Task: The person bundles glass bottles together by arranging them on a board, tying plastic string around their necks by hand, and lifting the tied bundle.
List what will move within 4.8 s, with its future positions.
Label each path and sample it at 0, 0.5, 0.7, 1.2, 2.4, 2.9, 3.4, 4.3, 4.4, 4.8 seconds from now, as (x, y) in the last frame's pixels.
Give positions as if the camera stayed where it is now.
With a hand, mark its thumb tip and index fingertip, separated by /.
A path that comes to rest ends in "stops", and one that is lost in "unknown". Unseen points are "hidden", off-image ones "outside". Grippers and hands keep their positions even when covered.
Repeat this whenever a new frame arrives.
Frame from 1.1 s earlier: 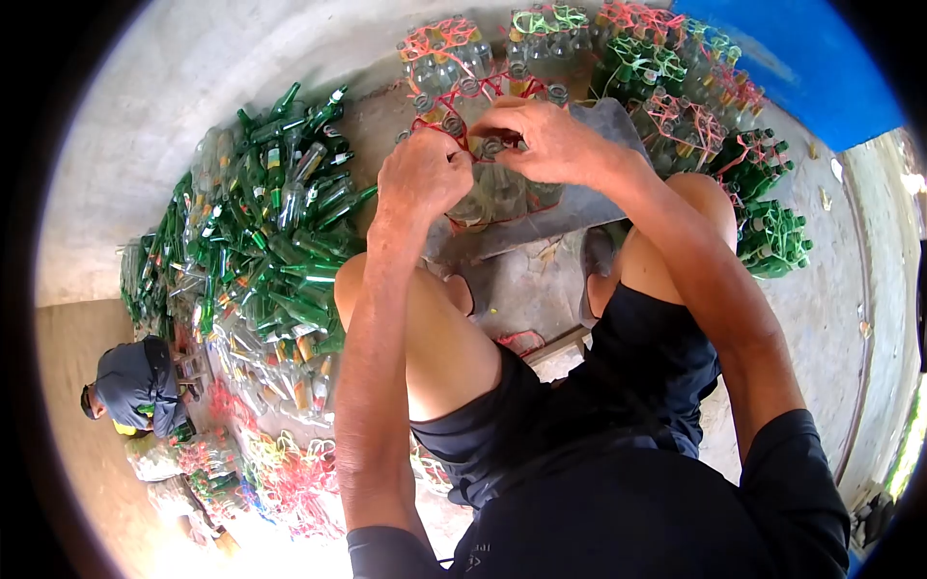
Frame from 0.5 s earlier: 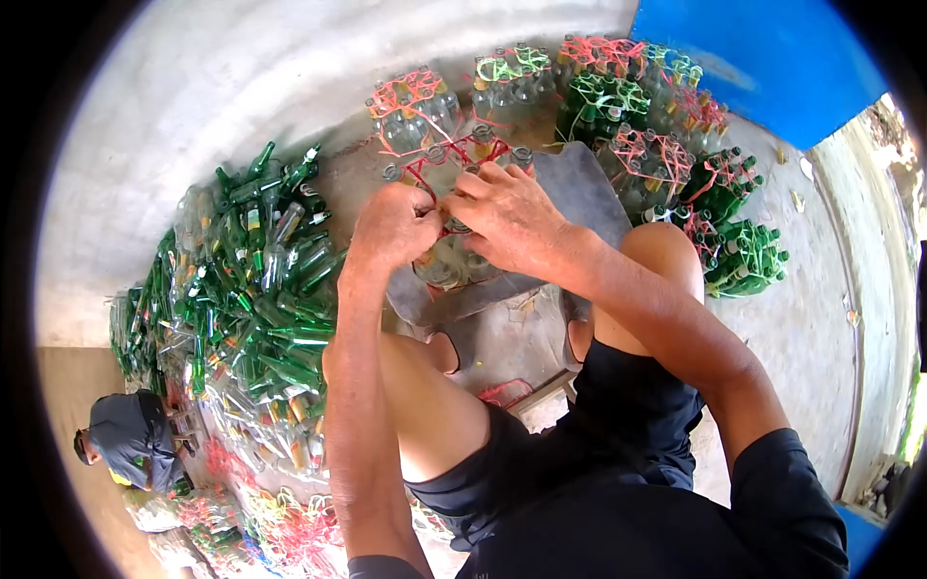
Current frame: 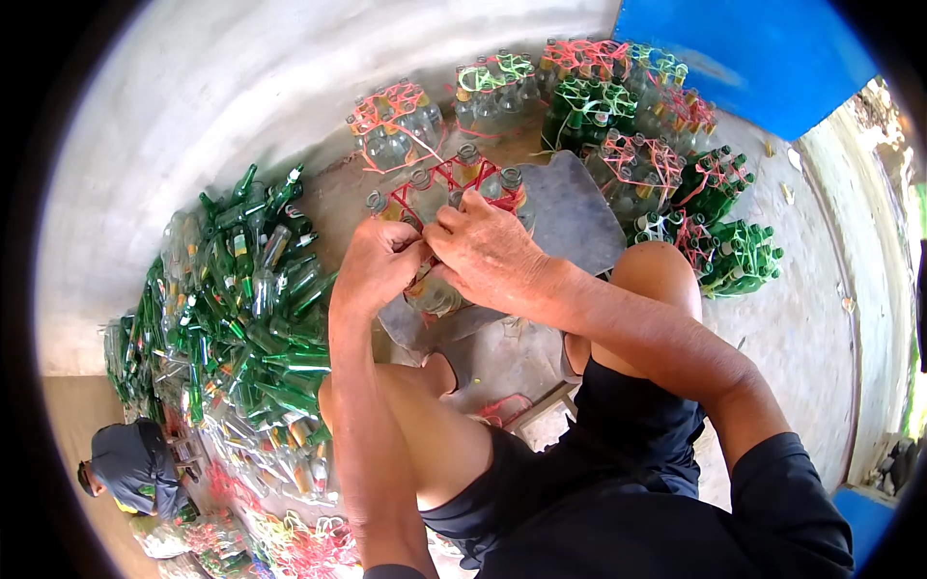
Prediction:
left hand: (426, 245)/(420, 256) (430, 246)/(426, 253) (433, 244)/(426, 251) (437, 238)/(431, 247) (432, 256)/(431, 252) (433, 258)/(426, 252) (427, 275)/(419, 267) (415, 289)/(411, 292) stops
right hand: (449, 266)/(447, 244) (464, 270)/(457, 250) (506, 216)/(497, 197) (529, 158)/(526, 156) (466, 194)/(474, 198) (462, 201)/(470, 205) (455, 206)/(465, 213) (433, 177)/(436, 180) (418, 164)/(417, 166) (449, 289)/(429, 270)

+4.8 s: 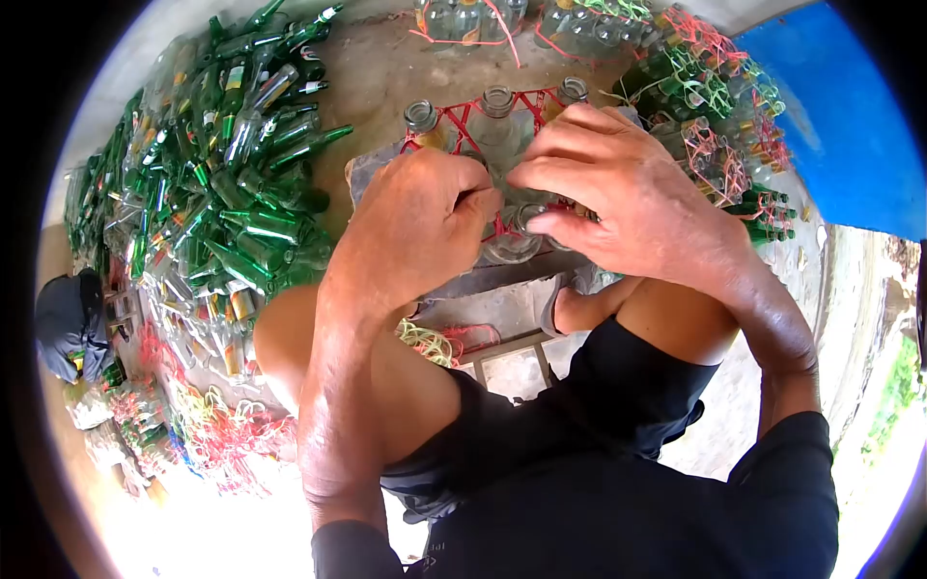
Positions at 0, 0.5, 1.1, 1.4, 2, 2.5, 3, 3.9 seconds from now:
bundle of clear glass bottles tied with red string: (504, 171) (504, 171) (504, 171) (504, 171) (504, 171) (500, 159) (501, 138) (561, 12)
left hand: (483, 199)/(476, 204) (467, 191)/(465, 195) (462, 183)/(460, 180) (462, 189)/(460, 186) (447, 160)/(439, 156) (372, 122)/(360, 99) (436, 233)/(465, 248) (486, 22)/(505, 38)
right hand: (547, 220)/(536, 185) (525, 243)/(510, 207) (522, 244)/(499, 226) (527, 254)/(505, 238) (503, 250)/(494, 247) (513, 183)/(512, 184) (515, 103)/(504, 113) outside

